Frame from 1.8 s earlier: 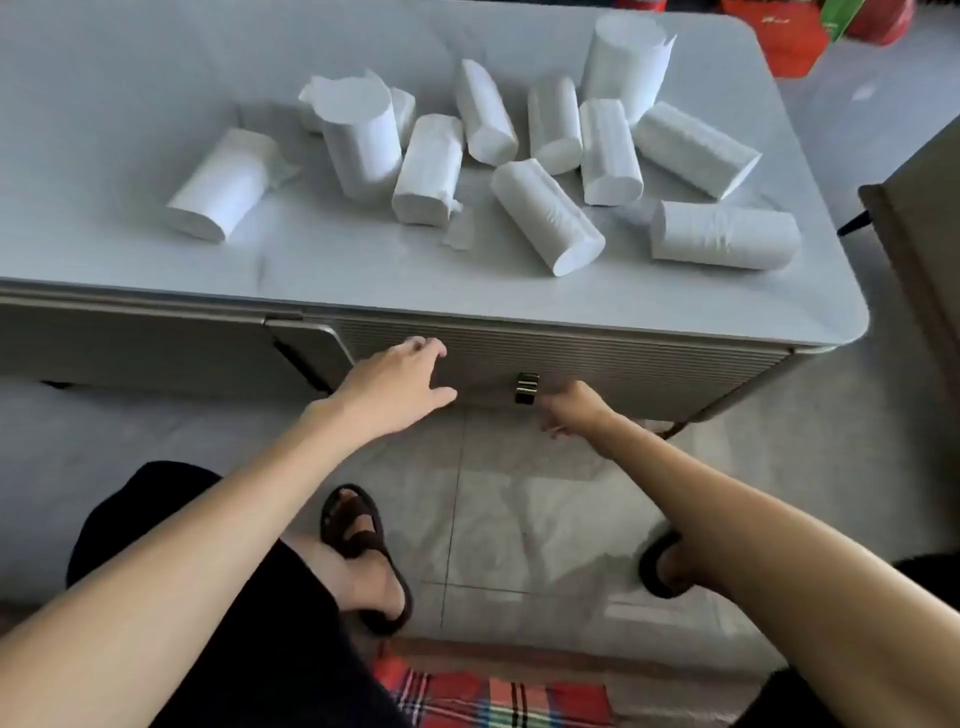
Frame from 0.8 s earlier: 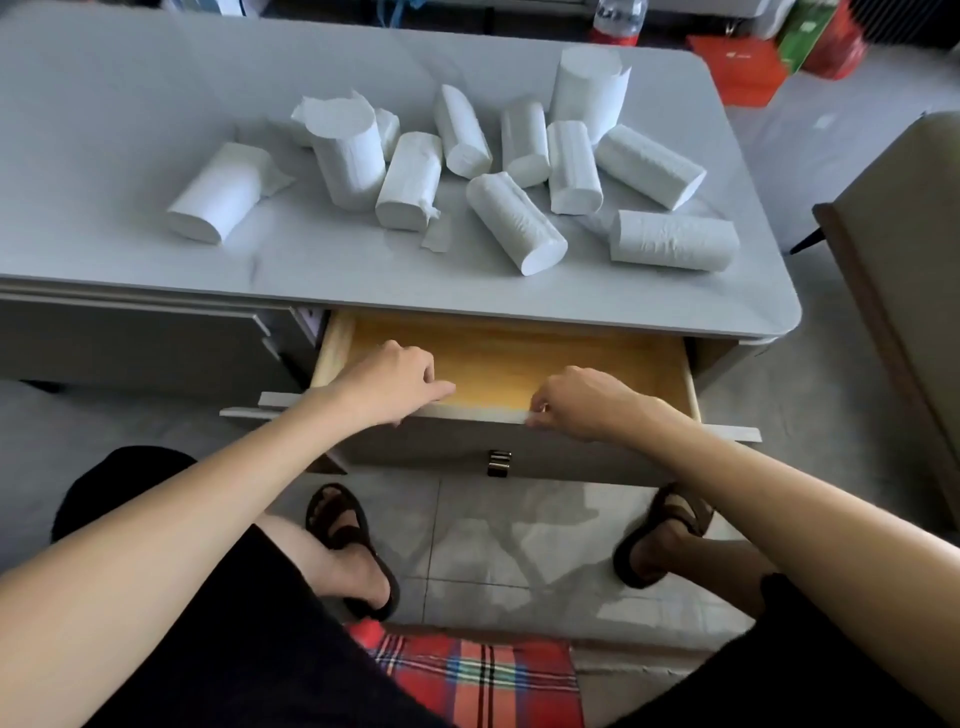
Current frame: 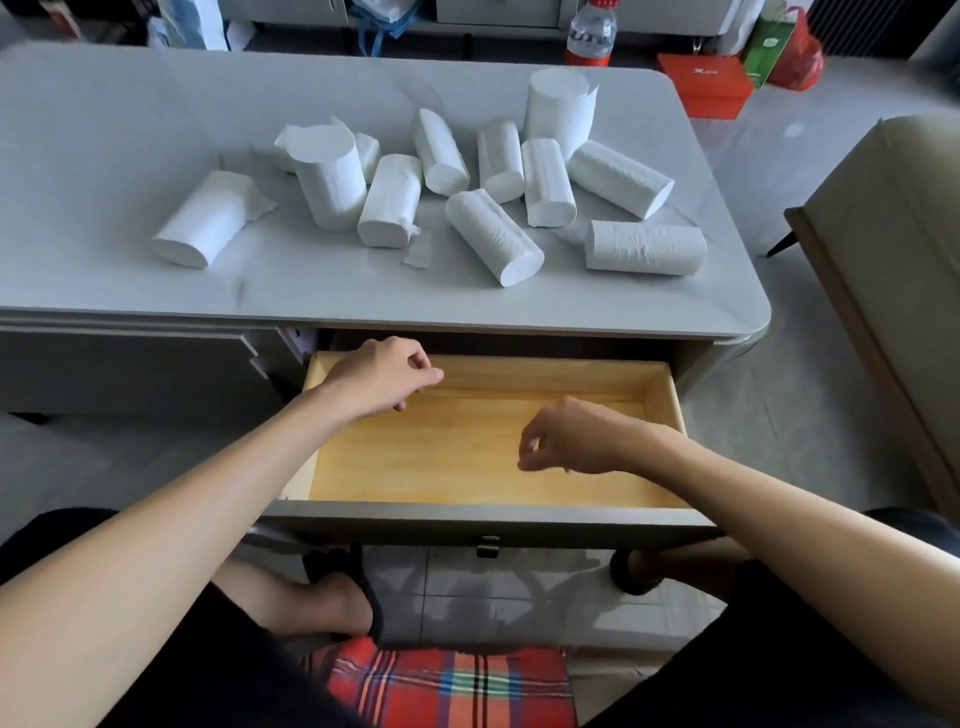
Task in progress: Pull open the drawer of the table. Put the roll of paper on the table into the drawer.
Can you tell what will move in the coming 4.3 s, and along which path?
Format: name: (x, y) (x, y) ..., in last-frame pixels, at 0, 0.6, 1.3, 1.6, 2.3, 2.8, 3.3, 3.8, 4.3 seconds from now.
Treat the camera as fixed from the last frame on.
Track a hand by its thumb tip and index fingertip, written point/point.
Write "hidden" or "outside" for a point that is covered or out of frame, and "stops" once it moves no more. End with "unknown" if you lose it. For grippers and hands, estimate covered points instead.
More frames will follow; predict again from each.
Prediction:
flattened white paper roll: (645, 248) (646, 250) (660, 329) (641, 429) (633, 426) (636, 423) stops
flattened white paper roll: (494, 237) (502, 236) (507, 270) (500, 375) (514, 398) (552, 429) (564, 426) (595, 429) (593, 423)
left hand: (441, 367)/(426, 377) (510, 193)/(449, 219) (535, 249)/(522, 282) (531, 348)/(528, 371) (514, 362)/(529, 382) (575, 406)/(518, 403) (577, 422)/(549, 425) (597, 422)/(571, 427) (594, 415)/(569, 418)
right hand: (519, 461)/(523, 460) (622, 266)/(635, 219) (624, 317)/(629, 334) (607, 402)/(626, 417) (606, 430)/(639, 380) (624, 435)/(633, 382) (634, 455)/(626, 389) (630, 449)/(627, 387) (623, 454)/(623, 392)

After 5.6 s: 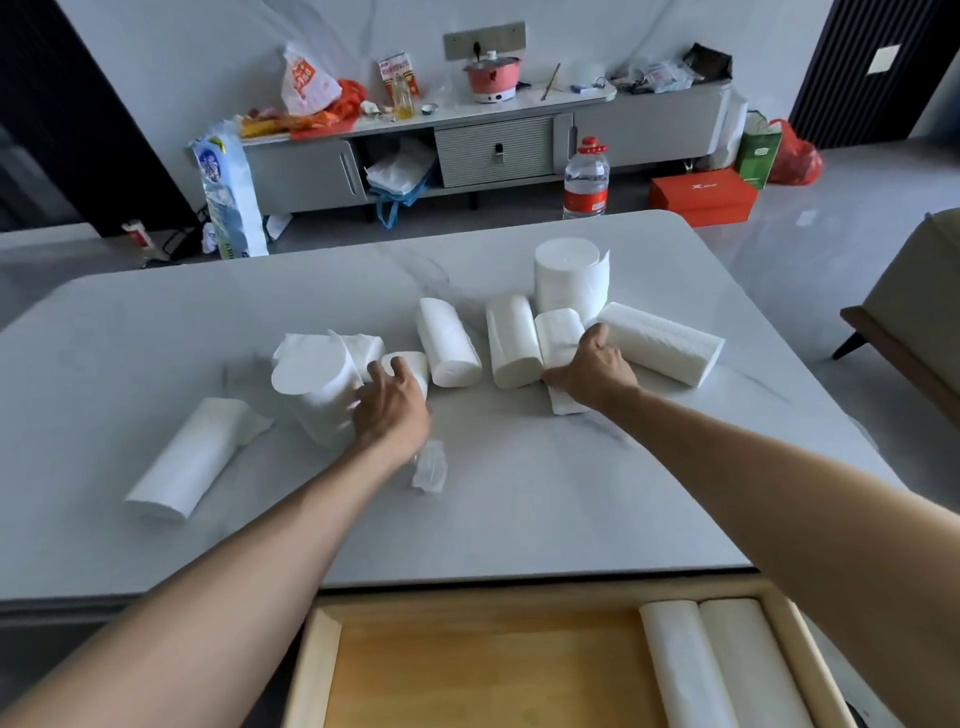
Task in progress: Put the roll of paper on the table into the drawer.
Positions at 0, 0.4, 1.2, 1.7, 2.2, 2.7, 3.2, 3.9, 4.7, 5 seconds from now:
flattened white paper roll: (564, 357) (609, 439) (620, 448) (620, 448) (607, 477) outside (602, 671) (623, 663) stops
flattened white paper roll: (401, 387) (415, 439) (444, 470) (444, 483) (438, 494) (422, 709) (471, 689) (516, 682) (562, 696) (562, 681)
left hand: (418, 407)/(395, 379) (440, 438)/(397, 421) (436, 437)/(459, 447) (437, 453)/(461, 458) (405, 451)/(466, 464) (488, 727)/(445, 677) (506, 669)/(477, 666) (530, 646)/(513, 664) (565, 716)/outside (570, 691)/(528, 680)
right hand: (543, 377)/(587, 349) (601, 479)/(638, 428) (471, 495)/(480, 493) (519, 449)/(527, 434) (590, 477)/(583, 471) outside/(639, 703) (583, 703)/(569, 617) outside/(547, 651) outside/(566, 652) outside/(574, 648)

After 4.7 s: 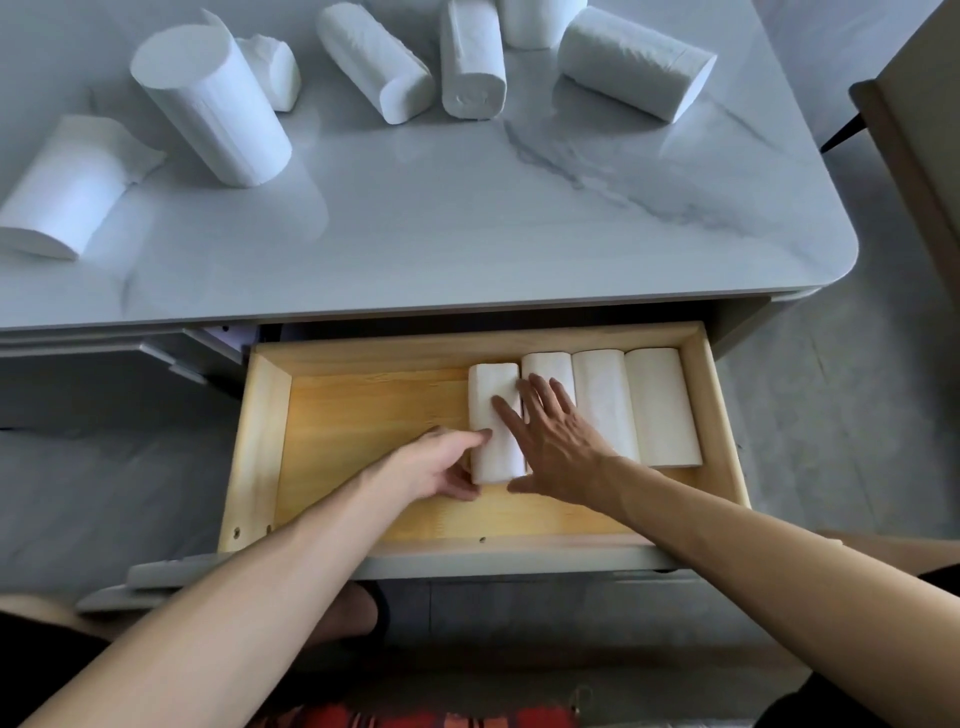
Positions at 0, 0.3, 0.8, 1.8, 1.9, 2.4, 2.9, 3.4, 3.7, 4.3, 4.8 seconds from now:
flattened white paper roll: (495, 422) (496, 414) (498, 414) (499, 401) stops
flattened white paper roll: (636, 63) (636, 63) (636, 63) (619, 69) (622, 92) (640, 119) (450, 431) (422, 409) (434, 414) (443, 417) (442, 417)
flattened white paper roll: (473, 57) (473, 57) (473, 57) (475, 53) (474, 63) (482, 91) (322, 414) (328, 426) (341, 433) (394, 421) (396, 421)
left hand: (495, 433)/(479, 450) (502, 418)/(468, 415) (500, 418)/(469, 418) (475, 41)/(439, 36) (484, 39)/(441, 32) (518, 65)/(505, 88) (328, 442)/(336, 401) (358, 425)/(336, 424) (365, 435)/(343, 433) (398, 400)/(363, 403) (388, 405)/(367, 407)
right hand: (506, 482)/(501, 389) (510, 473)/(509, 386) (514, 475)/(521, 380) (597, 89)/(643, 40) (597, 110)/(642, 67) (608, 115)/(620, 114) (437, 468)/(439, 356) (403, 419)/(430, 359) (412, 480)/(405, 400) (451, 471)/(428, 382) (425, 438)/(443, 376)

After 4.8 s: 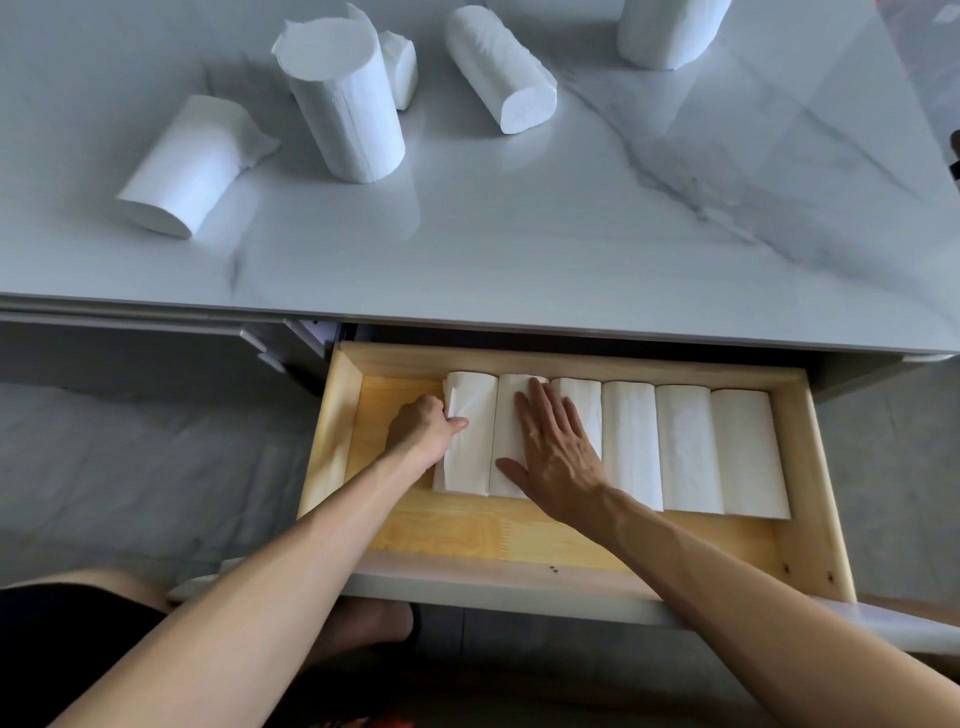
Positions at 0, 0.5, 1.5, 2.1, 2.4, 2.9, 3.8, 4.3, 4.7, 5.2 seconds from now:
thick round white paper roll: (670, 29) (670, 29) outside (561, 146) (507, 259) (480, 288) (489, 282) (401, 417) (388, 396) (364, 395)
thick round white paper roll: (342, 98) (342, 98) (353, 97) (350, 123) (292, 110) (292, 110) (341, 138) (190, 440) (194, 423) (229, 434)
left hand: (462, 415)/(436, 413) (410, 331)/(416, 339) (385, 80)/(327, 39) (406, 159)/(342, 9) (524, 322)/(486, 182) (489, 352)/(440, 242) (383, 134)/(316, 72) (236, 404)/(204, 364) (222, 387)/(182, 361) (257, 400)/(219, 380)
right hand: (500, 454)/(522, 392) (499, 401)/(486, 379) outside (589, 69)/(630, 22) (488, 172)/(502, 202) (455, 199)/(494, 270) (487, 323)/(472, 185) (406, 474)/(355, 382) (414, 406)/(333, 390) (336, 423)/(328, 361)

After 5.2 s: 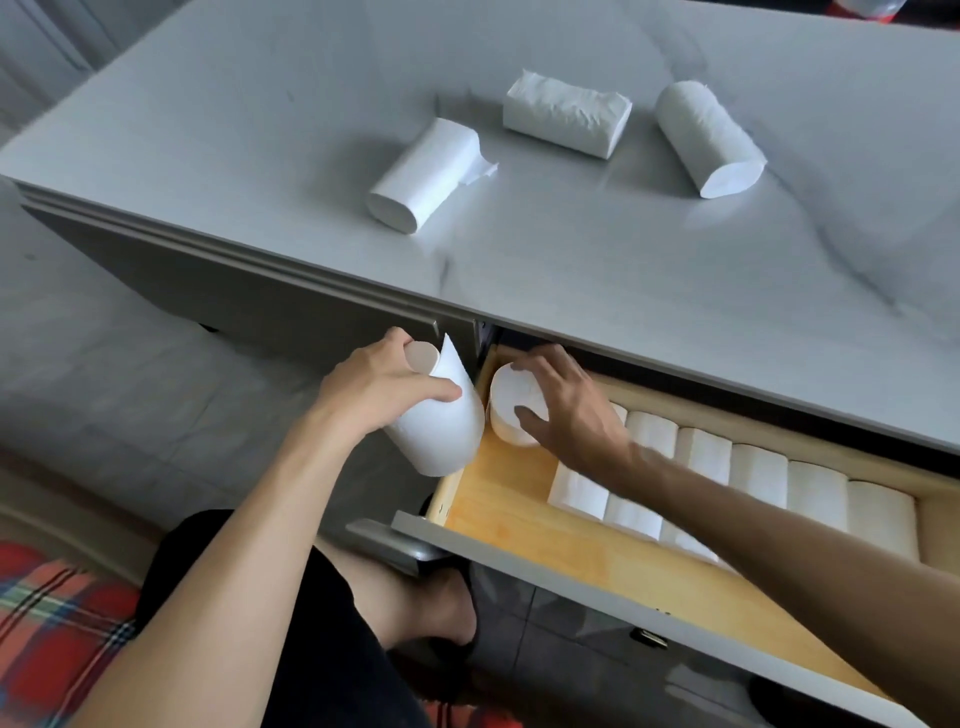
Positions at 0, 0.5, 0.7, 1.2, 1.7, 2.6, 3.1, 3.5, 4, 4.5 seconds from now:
thick round white paper roll: (435, 408) (522, 424) (543, 397) (546, 403) (497, 471) (494, 461) stops
flattened white paper roll: (710, 138) (710, 138) (710, 138) (710, 138) (710, 138) (710, 138) (703, 137) (695, 152) (881, 240) outside
flattened white paper roll with loose flap: (425, 174) (425, 174) (425, 174) (425, 174) (425, 174) (425, 174) (437, 180) (441, 185) (603, 227) (737, 507)
left hand: (463, 385)/(419, 360) (514, 415)/(499, 332) (513, 482)/(541, 373) (536, 474)/(543, 389) (438, 464)/(438, 458) (446, 373)/(459, 369) (440, 142)/(407, 147) (471, 195)/(431, 171) (673, 200)/(649, 241) (828, 541)/(788, 519)
right hand: (507, 422)/(511, 366) (499, 458)/(521, 360) (539, 437)/(518, 363) (533, 401)/(537, 367) (501, 521)/(479, 436) (525, 440)/(511, 399) (706, 159)/(734, 155) (673, 164)/(705, 161) (921, 254)/(820, 272) outside

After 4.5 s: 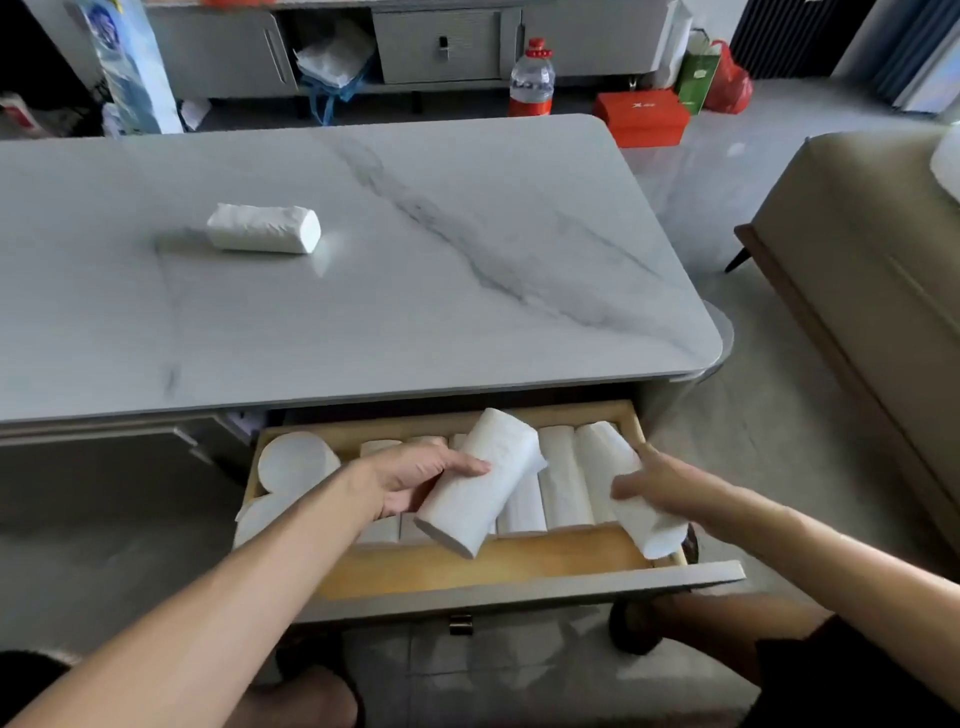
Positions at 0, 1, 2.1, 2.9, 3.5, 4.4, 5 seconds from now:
flattened white paper roll: (630, 488) (616, 456) (618, 458) (616, 446) stops
flattened white paper roll with loose flap: (480, 482) (557, 483) (568, 480) (573, 472) stops
wrinkled white paper roll: (264, 228) (264, 228) (264, 228) (264, 228) (276, 230) (476, 472) (517, 473)
left hand: (492, 478)/(485, 475) (568, 470)/(543, 474) (576, 465)/(539, 453) (384, 340)/(385, 337) (260, 257)/(270, 215) (478, 464)/(469, 457) (518, 467)/(494, 462)
right hand: (615, 496)/(624, 464) (597, 470)/(630, 423) (597, 457)/(629, 416) (480, 362)/(464, 357) (332, 265)/(344, 239) (469, 426)/(472, 439) (551, 522)/(551, 441)

